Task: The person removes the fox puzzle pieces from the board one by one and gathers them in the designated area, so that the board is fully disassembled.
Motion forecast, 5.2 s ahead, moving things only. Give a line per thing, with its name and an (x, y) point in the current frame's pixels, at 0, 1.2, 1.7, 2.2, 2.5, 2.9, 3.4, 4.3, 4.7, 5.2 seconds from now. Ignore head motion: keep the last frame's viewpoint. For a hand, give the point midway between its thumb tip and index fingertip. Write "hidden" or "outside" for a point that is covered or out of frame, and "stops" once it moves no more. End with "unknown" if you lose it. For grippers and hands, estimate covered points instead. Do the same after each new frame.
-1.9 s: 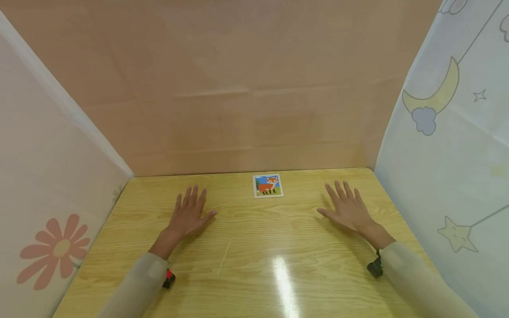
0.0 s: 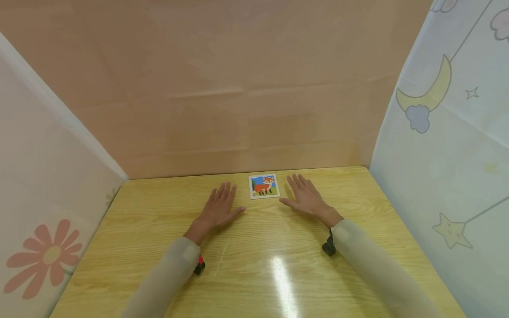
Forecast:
fox puzzle board: (264, 185) (264, 185) (264, 185) (264, 185) (265, 188) (265, 193) (266, 198) (267, 210) (266, 215) (267, 221)
blue sky and treetop corner puzzle piece: (255, 180) (255, 180) (255, 180) (255, 180) (256, 183) (256, 186) (257, 191) (257, 203) (258, 207) (257, 213)
blue puzzle piece with fox ear: (263, 179) (263, 179) (263, 179) (263, 179) (264, 182) (264, 186) (266, 191) (266, 202) (267, 206) (266, 213)
left hand: (242, 197) (255, 191) (256, 191) (256, 192) (257, 194) (256, 198) (256, 204) (256, 217) (256, 223) (254, 230)
right hand: (289, 189) (279, 189) (279, 190) (278, 191) (280, 193) (281, 198) (282, 203) (284, 218) (285, 223) (286, 230)

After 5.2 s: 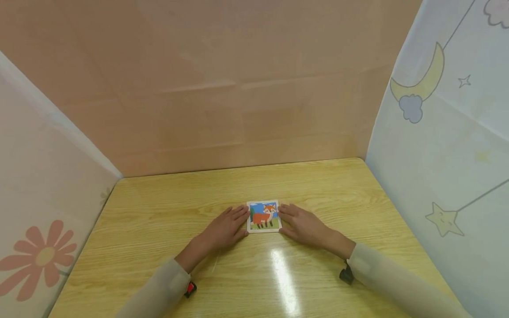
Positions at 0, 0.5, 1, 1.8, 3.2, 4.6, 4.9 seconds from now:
right hand: (283, 224) (285, 229) (284, 231) (274, 218) (257, 216) stops

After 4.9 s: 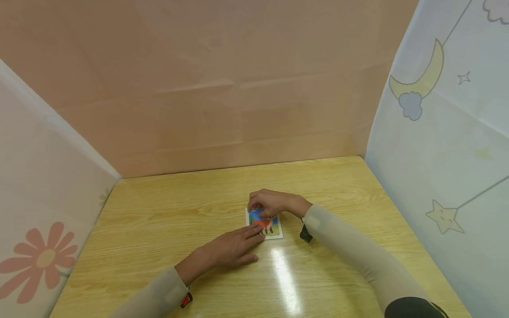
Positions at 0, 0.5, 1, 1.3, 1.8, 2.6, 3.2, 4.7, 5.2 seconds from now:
blue sky and treetop corner puzzle piece: (254, 215) (254, 215) (254, 214) (253, 214) (253, 214) (254, 214) (254, 213) (277, 213) (289, 211)
right hand: (255, 217) (257, 216) (257, 216) (256, 216) (257, 217) (257, 218) (257, 216) (282, 214) (294, 214)

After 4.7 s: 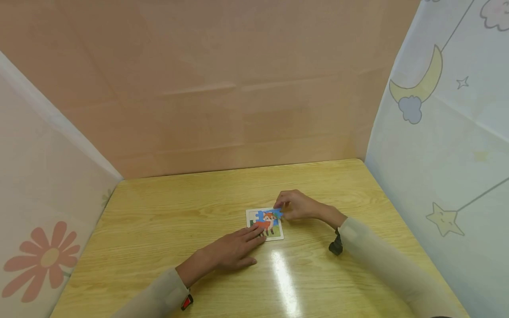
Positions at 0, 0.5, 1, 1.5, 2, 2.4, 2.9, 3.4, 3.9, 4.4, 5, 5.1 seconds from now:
blue sky and treetop corner puzzle piece: (278, 214) (289, 212) (297, 212) (300, 212) stops
right hand: (283, 216) (295, 215) (302, 215) (305, 215) (306, 216) (304, 216) (296, 213) (281, 213) (270, 215) (266, 218) stops

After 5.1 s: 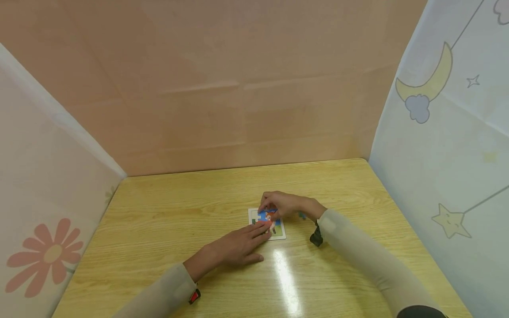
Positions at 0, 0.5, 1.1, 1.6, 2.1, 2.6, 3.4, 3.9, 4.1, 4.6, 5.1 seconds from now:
right hand: (267, 220) (268, 220) (268, 219) (268, 217) (268, 216) (268, 215) (267, 215) (267, 216) (267, 215) (268, 215) (272, 211)

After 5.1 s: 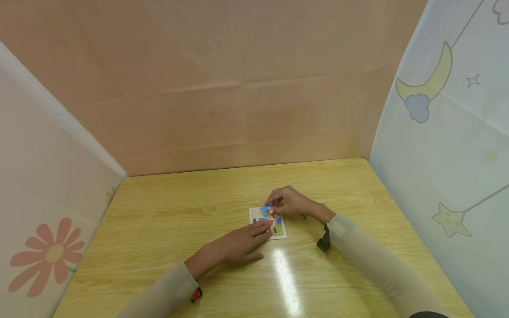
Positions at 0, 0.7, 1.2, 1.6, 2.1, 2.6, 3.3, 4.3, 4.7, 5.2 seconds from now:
blue puzzle piece with fox ear: (267, 209) (275, 212) (275, 211) (280, 208) (293, 206) (306, 207) (317, 209) stops
right hand: (273, 210) (280, 212) (282, 211) (287, 208) (300, 205) (314, 206) (326, 209) (327, 212) (326, 210) (314, 208)

